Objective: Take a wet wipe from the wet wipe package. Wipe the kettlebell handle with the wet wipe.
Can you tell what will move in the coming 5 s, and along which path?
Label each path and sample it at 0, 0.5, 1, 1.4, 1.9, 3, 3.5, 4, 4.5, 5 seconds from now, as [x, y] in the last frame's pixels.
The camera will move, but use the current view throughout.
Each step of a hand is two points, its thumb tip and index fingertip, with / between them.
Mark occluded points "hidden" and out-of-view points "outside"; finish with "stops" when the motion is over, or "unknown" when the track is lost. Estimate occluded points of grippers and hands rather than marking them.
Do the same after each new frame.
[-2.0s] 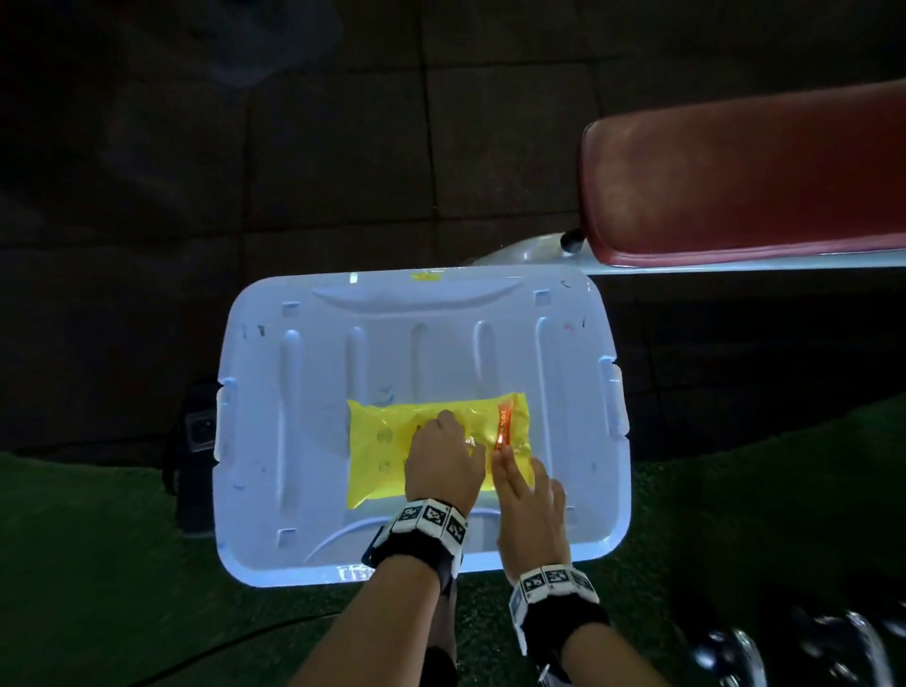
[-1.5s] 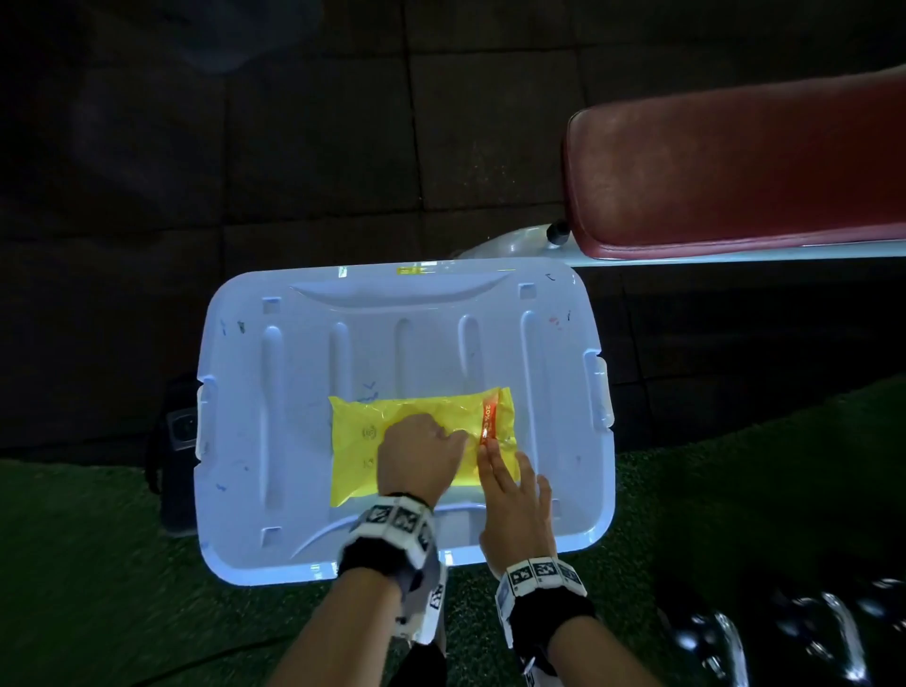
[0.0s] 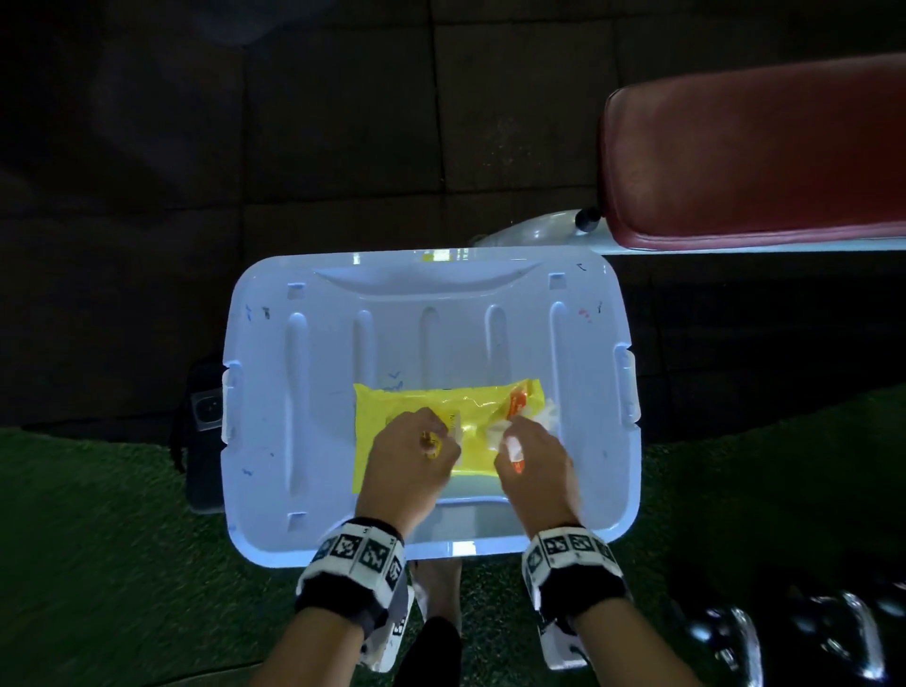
white wet wipe: [521, 432] [602, 475] outside outside [772, 686] outside [759, 683] outside outside [741, 652]
small black kettlebell with chrome handle: [715, 636] [715, 636] [715, 636] [726, 638] [725, 638] [723, 649] [725, 656] [738, 685] [738, 685] [718, 645]
yellow wet wipe package: [447, 432] [457, 438] [552, 470] hidden hidden hidden hidden hidden hidden hidden
left hand: [450, 440]/[449, 443] [502, 478]/[486, 428] [737, 636]/[754, 625] [708, 651]/[725, 599] [703, 654]/[718, 626] [707, 657]/[710, 616] [704, 656]/[708, 615] [700, 644]/[686, 647] outside/[751, 684] [735, 647]/[759, 647]
right hand: [505, 451]/[501, 435] [593, 476]/[597, 466] outside [779, 681]/[793, 681] [760, 677]/[774, 685] outside [754, 683]/[747, 678] outside outside [722, 643]/[726, 651]

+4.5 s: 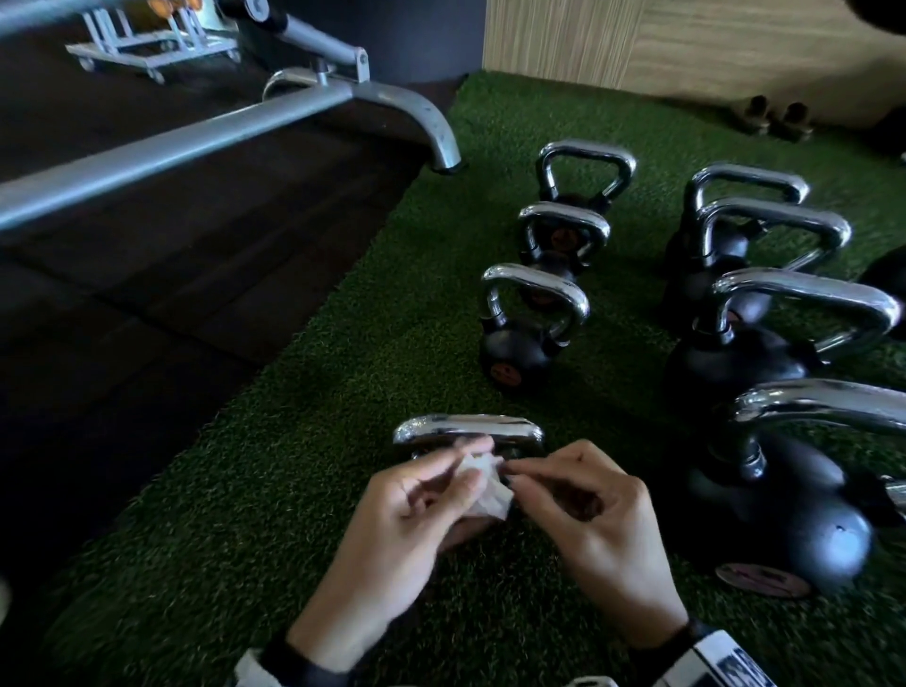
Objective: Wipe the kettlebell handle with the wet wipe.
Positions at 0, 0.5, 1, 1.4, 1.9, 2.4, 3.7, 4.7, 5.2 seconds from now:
white wet wipe: [486, 484] [436, 425] [397, 441] [417, 455] [440, 408] [448, 378] [442, 508] [492, 410] [477, 383]
left hand: [478, 475]/[490, 441] [427, 432]/[431, 389] [383, 445]/[392, 417] [408, 455]/[407, 430] [446, 409]/[443, 396] [449, 379]/[447, 362] [449, 513]/[451, 485] [494, 548]/[459, 417] [487, 503]/[462, 409]
right hand: [512, 489]/[513, 478] [481, 464]/[497, 466] [490, 466]/[500, 469] [488, 472]/[502, 474] [472, 470]/[482, 430] [472, 467]/[479, 433] [474, 467]/[473, 438] [491, 411]/[491, 391] [476, 390]/[472, 368]

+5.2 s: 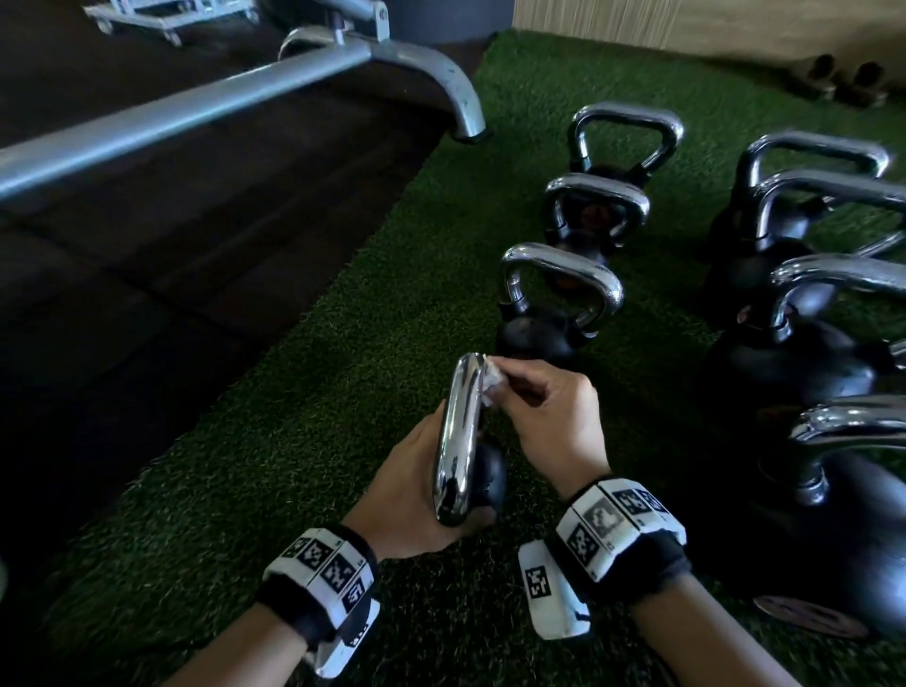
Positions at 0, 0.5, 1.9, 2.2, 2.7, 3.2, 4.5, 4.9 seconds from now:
white wet wipe: [493, 378] [487, 352] [455, 484] [454, 486] [478, 439] [493, 383] hidden hidden
small black kettlebell with chrome handle: [469, 452] [465, 436] [457, 442] [456, 441] [459, 442] [463, 444] [467, 427] [490, 444]
left hand: [498, 512]/[474, 405] [493, 507]/[482, 420] [473, 516]/[478, 419] [468, 512]/[472, 422] [468, 507]/[504, 419] [475, 514]/[472, 414] [477, 420]/[472, 409] [472, 419]/[451, 426]
right hand: [491, 386]/[487, 360] [495, 358]/[484, 333] [449, 488]/[439, 480] [449, 478]/[438, 472] [459, 452]/[468, 423] [490, 403]/[498, 395] [431, 509]/[459, 483] [543, 494]/[537, 432]

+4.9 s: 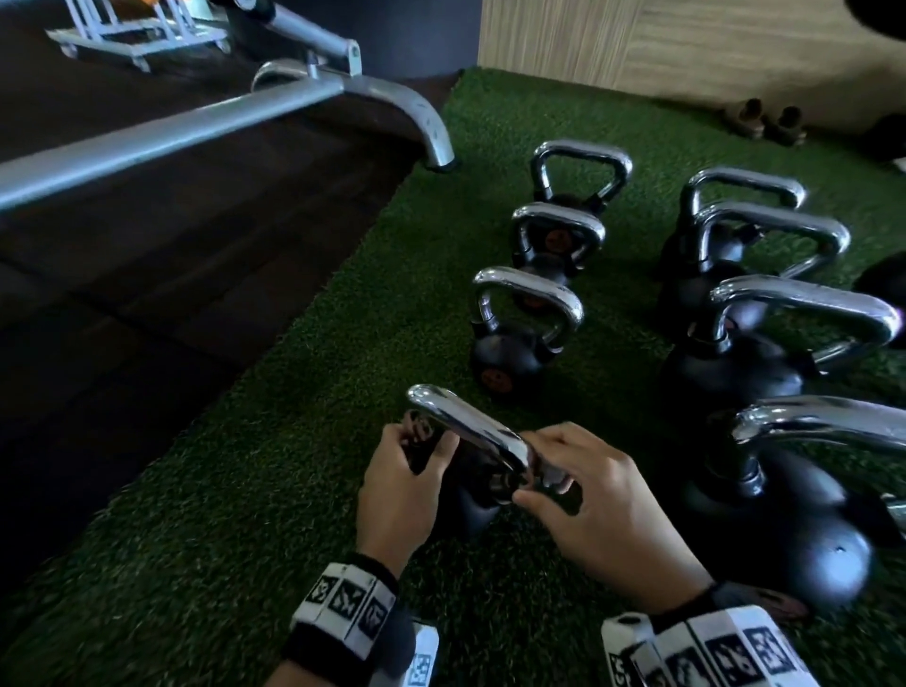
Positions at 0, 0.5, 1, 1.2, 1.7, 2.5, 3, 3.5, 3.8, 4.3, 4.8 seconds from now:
white wet wipe: hidden [570, 375] [567, 257] [558, 258] [548, 283] [587, 322] [595, 317] [519, 232] [524, 238] [521, 268] [470, 279]
small black kettlebell with chrome handle: [466, 456] [444, 478] stops
small black kettlebell with chrome handle: [518, 333] [518, 333] [518, 333] [518, 333] [513, 328] [521, 327] [517, 340] [526, 264] [526, 264] [531, 322] [524, 328]
left hand: [448, 432]/[429, 439] [389, 365]/[420, 345] [426, 282]/[441, 264] [440, 313]/[452, 282] [517, 357]/[514, 338] [526, 351]/[520, 326] [458, 359]/[490, 336] [516, 210]/[530, 227] [514, 232]/[523, 220] [518, 261]/[527, 260] [465, 275]/[473, 269]
right hand: [515, 498]/[509, 441] [568, 388]/[554, 358] [560, 265]/[564, 240] [551, 272]/[558, 243] [551, 291]/[544, 286] [591, 330]/[583, 312] [592, 325]/[590, 310] [522, 225]/[540, 219] [565, 273]/[579, 250] [525, 343]/[546, 334] [529, 346]/[543, 338]

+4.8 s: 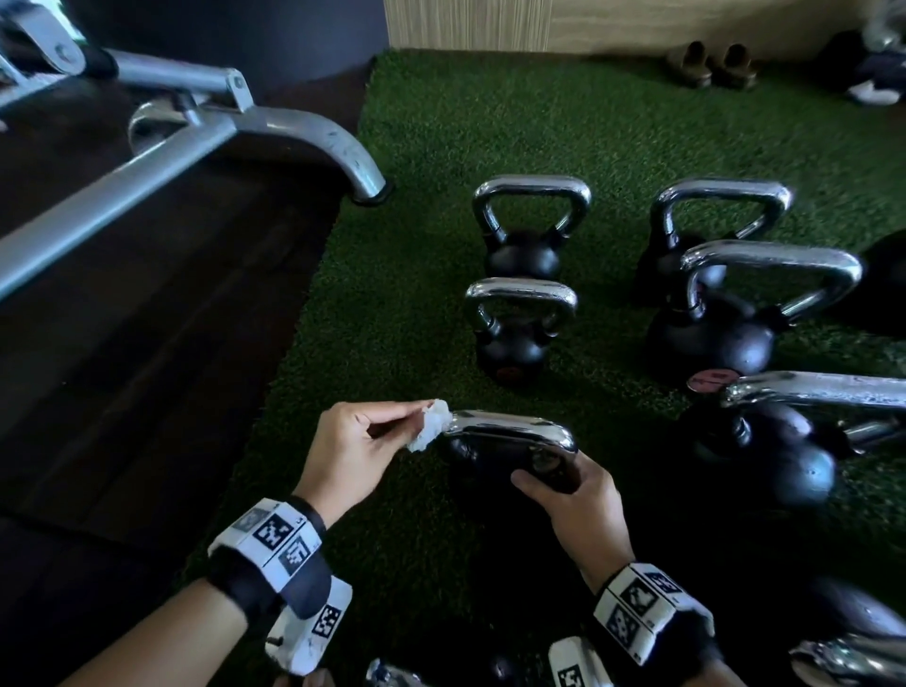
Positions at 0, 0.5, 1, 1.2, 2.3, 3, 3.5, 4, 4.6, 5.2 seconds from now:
white wet wipe: [429, 424] [428, 454] [455, 415] [483, 413] [490, 458] [472, 517] [472, 405] [547, 398] [530, 400] [512, 395]
small black kettlebell with chrome handle: [507, 463] [504, 460] [503, 453] [498, 463] [505, 465] [504, 465] [498, 463] [498, 463] [504, 459] [496, 444]
left hand: [422, 425]/[430, 405] [430, 455]/[441, 441] [450, 418]/[456, 411] [480, 424]/[488, 392] [485, 453]/[487, 437] [476, 510]/[488, 496] [459, 407]/[462, 393] [439, 476]/[478, 403] [524, 525]/[500, 420] [513, 516]/[512, 417]
right hand: [516, 477]/[530, 461] [517, 474]/[533, 462] [518, 531]/[524, 511] [518, 530]/[499, 519] [503, 471]/[512, 441] [503, 477]/[512, 447] [478, 423]/[477, 391] [551, 395]/[557, 386] [522, 411]/[526, 398] [519, 412]/[512, 399]

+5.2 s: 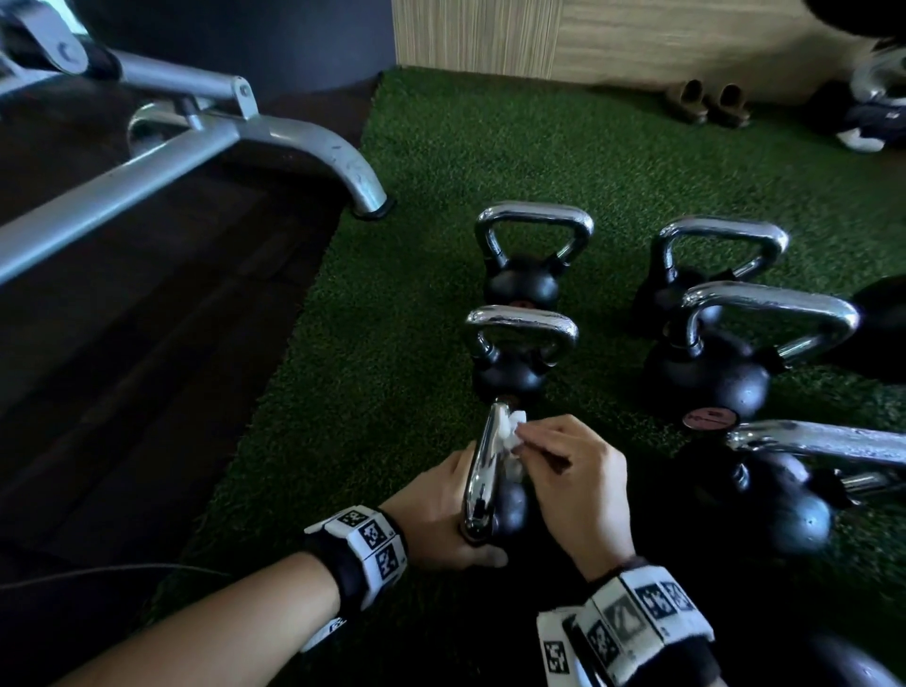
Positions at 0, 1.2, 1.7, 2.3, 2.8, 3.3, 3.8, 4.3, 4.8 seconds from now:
white wet wipe: [511, 429] [485, 520] [489, 511] [523, 471] [528, 451] [519, 472] [546, 434] [563, 471] [575, 503]
small black kettlebell with chrome handle: [494, 482] [478, 477] [484, 487] [491, 496] stops
left hand: [506, 555]/[508, 449] [489, 553]/[496, 529] [500, 564]/[501, 518] [494, 574]/[497, 484] [494, 572]/[497, 462] [495, 574]/[496, 464] [514, 563]/[494, 461] [471, 542]/[465, 503] [453, 513]/[451, 482]
right hand: [518, 447]/[511, 434] [482, 508]/[466, 498] [480, 497]/[473, 490] [493, 483]/[514, 477] [517, 466]/[526, 456] [507, 475]/[518, 471] [540, 450]/[513, 413] [546, 478]/[542, 451] [554, 526]/[549, 480]

